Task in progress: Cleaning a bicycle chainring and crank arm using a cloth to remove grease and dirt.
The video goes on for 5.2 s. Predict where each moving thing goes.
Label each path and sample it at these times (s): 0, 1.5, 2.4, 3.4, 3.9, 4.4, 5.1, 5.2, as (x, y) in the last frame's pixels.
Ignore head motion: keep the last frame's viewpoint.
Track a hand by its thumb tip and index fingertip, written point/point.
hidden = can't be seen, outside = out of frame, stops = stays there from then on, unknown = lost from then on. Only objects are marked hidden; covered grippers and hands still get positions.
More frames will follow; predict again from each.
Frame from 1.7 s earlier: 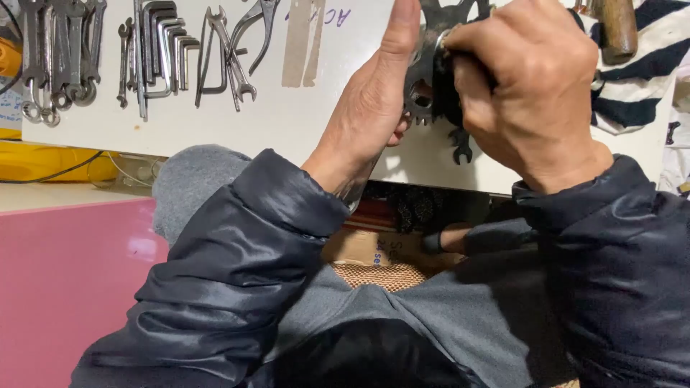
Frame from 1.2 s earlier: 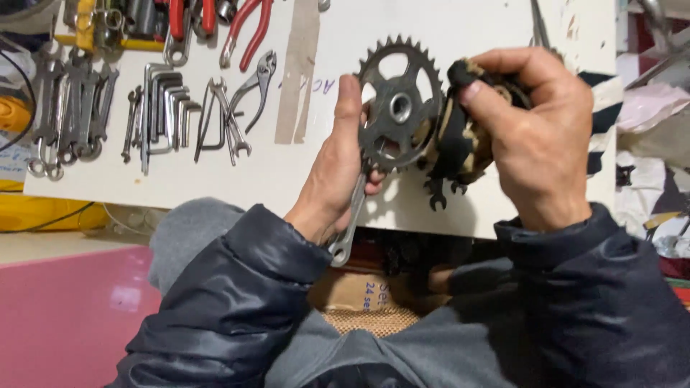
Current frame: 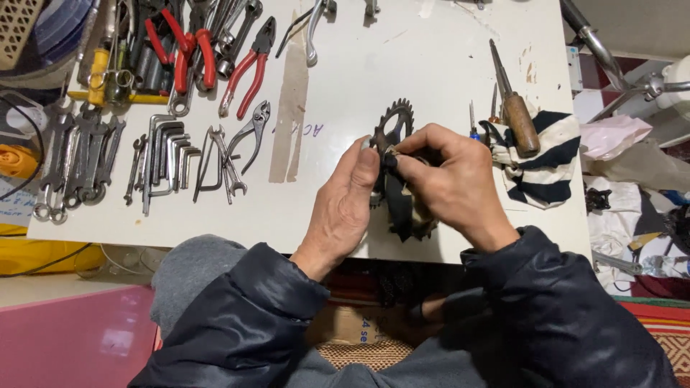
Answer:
metal chainring with crank arm: (390, 149) (382, 145) (391, 139) (395, 142) (385, 141) (376, 152) stops
black and tan cloth: (405, 203) (375, 194) (376, 180) (379, 176) (368, 186) (382, 179) (365, 181) (365, 182)
left hand: (370, 142)/(378, 135) (330, 133)/(386, 159) (342, 140)/(391, 167) (346, 143)/(394, 140) (336, 136)/(383, 141) (338, 140)/(387, 138) (338, 140)/(385, 132) (339, 140)/(382, 131)
right hand: (398, 162)/(396, 153) (373, 168)/(371, 167) (374, 139)/(375, 133) (383, 132)/(386, 119) (363, 153)/(364, 143) (385, 122)/(384, 114) (365, 136)/(361, 131) (364, 135)/(361, 131)

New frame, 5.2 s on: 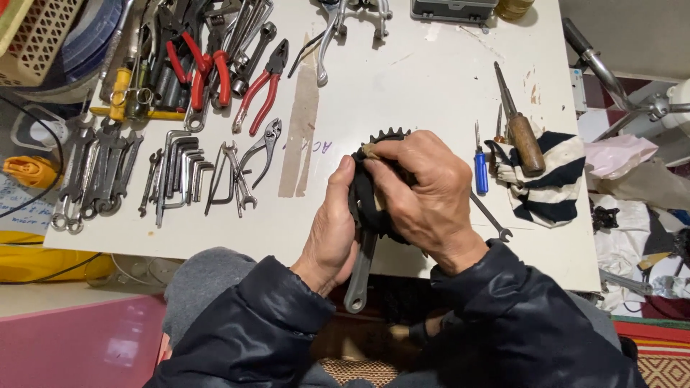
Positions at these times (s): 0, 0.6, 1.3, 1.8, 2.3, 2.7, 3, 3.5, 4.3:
metal chainring with crank arm: (382, 172) (382, 180) (381, 184) (380, 185) (347, 159) (368, 168) (371, 211) (353, 197) (336, 156)
black and tan cloth: (371, 199) (375, 204) (381, 197) (375, 205) (414, 208) (421, 204) (423, 207) (442, 187) (454, 164)
left hand: (346, 159)/(387, 149) (349, 160)/(390, 154) (355, 166)/(401, 169) (352, 155)/(399, 169) (284, 142)/(336, 124) (294, 151)/(361, 138) (330, 159)/(396, 180) (311, 153)/(385, 172) (281, 113)/(360, 120)
right hand: (370, 154)/(368, 151) (371, 157)/(370, 155) (387, 148)/(384, 148) (374, 154)/(371, 156) (399, 151)/(403, 144) (396, 155)/(398, 147) (393, 182)/(386, 167) (437, 147)/(433, 136) (475, 110)/(516, 88)

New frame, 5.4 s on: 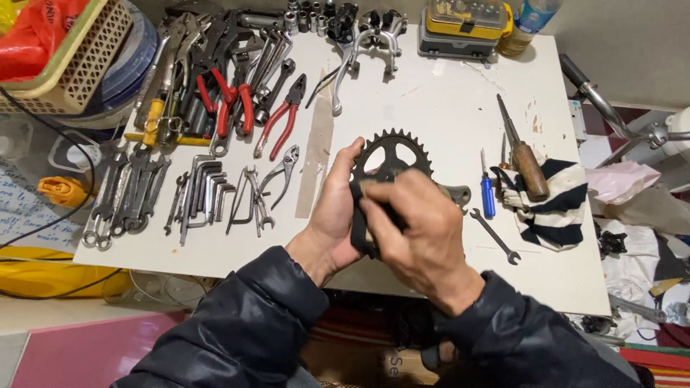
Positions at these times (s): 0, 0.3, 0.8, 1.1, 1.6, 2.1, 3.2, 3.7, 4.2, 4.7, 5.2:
metal chainring with crank arm: (391, 172) (382, 162) (373, 161) (372, 165) (371, 158) (373, 168) (380, 167) (383, 166) (384, 164) (387, 162) (389, 168)
black and tan cloth: (364, 221) (352, 211) (342, 202) (342, 210) (345, 204) (382, 184) (369, 186) (373, 183) (358, 198) (359, 192) (378, 189)
left hand: (361, 141)/(372, 195) (348, 134)/(380, 162) (337, 139)/(375, 153) (338, 143)/(380, 153) (334, 135)/(377, 146) (353, 137)/(391, 151) (352, 139)/(386, 152) (358, 136)/(397, 152) (348, 143)/(386, 159) (352, 142)/(393, 155) (361, 147)/(402, 151)
right hand: (368, 201)/(366, 192) (360, 172)/(358, 170) (350, 161)/(349, 157) (345, 184)/(341, 179) (344, 177)/(342, 174) (387, 132)/(381, 127) (370, 153)/(365, 145) (378, 145)/(372, 140) (359, 171)/(353, 161) (360, 164)/(360, 159) (383, 145)/(382, 143)

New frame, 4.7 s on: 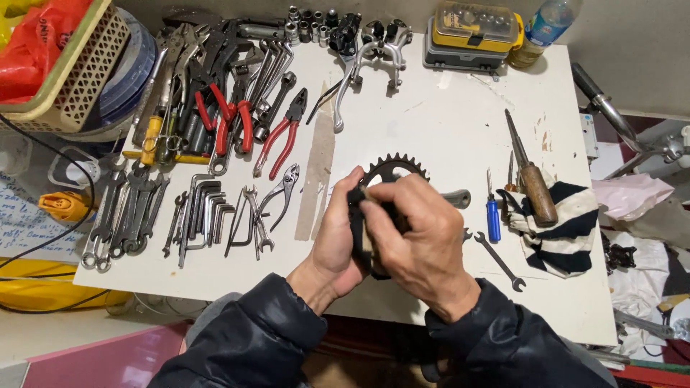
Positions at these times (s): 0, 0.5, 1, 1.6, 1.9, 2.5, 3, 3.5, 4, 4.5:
metal chainring with crank arm: (394, 194) (396, 200) (386, 191) (382, 187) (386, 185) (381, 185) (380, 184) (376, 186) (390, 195) (388, 194)
black and tan cloth: (363, 232) (384, 230) (361, 247) (359, 244) (372, 233) (360, 239) (361, 236) (397, 242) (381, 219) (384, 255)
left hand: (358, 173)/(400, 187) (367, 178)/(410, 182) (343, 162)/(389, 174) (341, 165)/(374, 178) (342, 168)/(383, 173) (341, 171)/(373, 179) (341, 171)/(371, 181) (354, 176)/(379, 172) (369, 183)/(382, 177) (364, 179)/(388, 175)
right hand: (365, 202)/(365, 197) (391, 183)/(389, 182) (361, 222)/(357, 219) (360, 208)/(360, 205) (382, 195)/(380, 194) (360, 209)/(363, 209) (363, 205)/(367, 201) (386, 189)/(388, 186) (389, 179)/(391, 182) (376, 209)/(379, 209)

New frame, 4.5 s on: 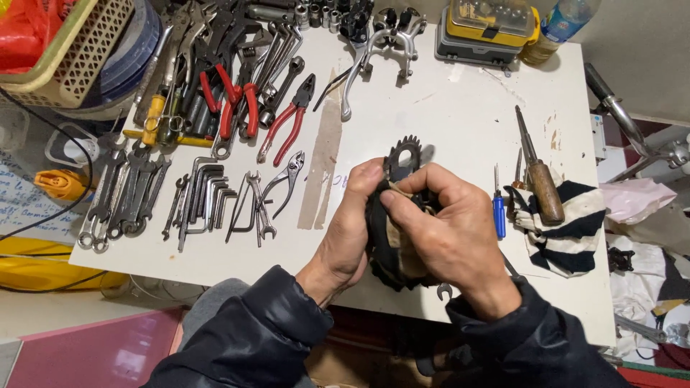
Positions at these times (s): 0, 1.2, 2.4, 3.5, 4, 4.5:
metal chainring with crank arm: (399, 181) (387, 168) (376, 171) (377, 176) (379, 177) (383, 174)
black and tan cloth: (395, 242) (385, 241) (389, 230) (378, 252) (380, 253) (399, 252)
left hand: (376, 164)/(400, 162) (341, 155)/(380, 163) (329, 137)/(383, 138) (333, 139)/(392, 147) (335, 141)/(399, 153) (337, 140)/(395, 145)
right hand: (388, 195)/(392, 196) (385, 179)/(387, 185) (387, 197)/(387, 198) (378, 221)/(382, 224) (380, 224)/(384, 227) (394, 209)/(394, 213)

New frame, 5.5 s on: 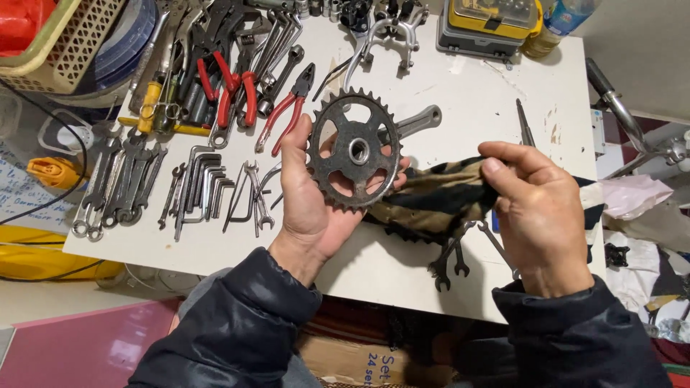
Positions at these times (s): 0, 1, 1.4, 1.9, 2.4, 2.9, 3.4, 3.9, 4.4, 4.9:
metal chainring with crank arm: (358, 150) (369, 156) (363, 154) (368, 161) (366, 160) (366, 161) (364, 159) (363, 161) (368, 162) (369, 163)
black and tan cloth: (440, 198) (392, 221) (385, 227) (374, 239) (371, 244) (369, 247) (366, 249) (369, 249) (376, 250) (372, 254)
left hand: (298, 122)/(377, 117) (315, 123)/(378, 120) (312, 123)/(377, 123) (322, 128)/(383, 135) (320, 130)/(388, 142) (320, 131)/(388, 138) (317, 131)/(380, 140) (316, 134)/(377, 132) (325, 133)/(378, 141) (326, 136)/(381, 146)
right hand: (485, 164)/(481, 147) (392, 211)/(394, 198) (416, 193)/(410, 177) (399, 208)/(391, 197) (387, 215)/(381, 205) (384, 210)/(378, 211) (383, 214)/(376, 213) (393, 212)/(376, 211) (400, 210)/(381, 211) (389, 215)/(379, 221)

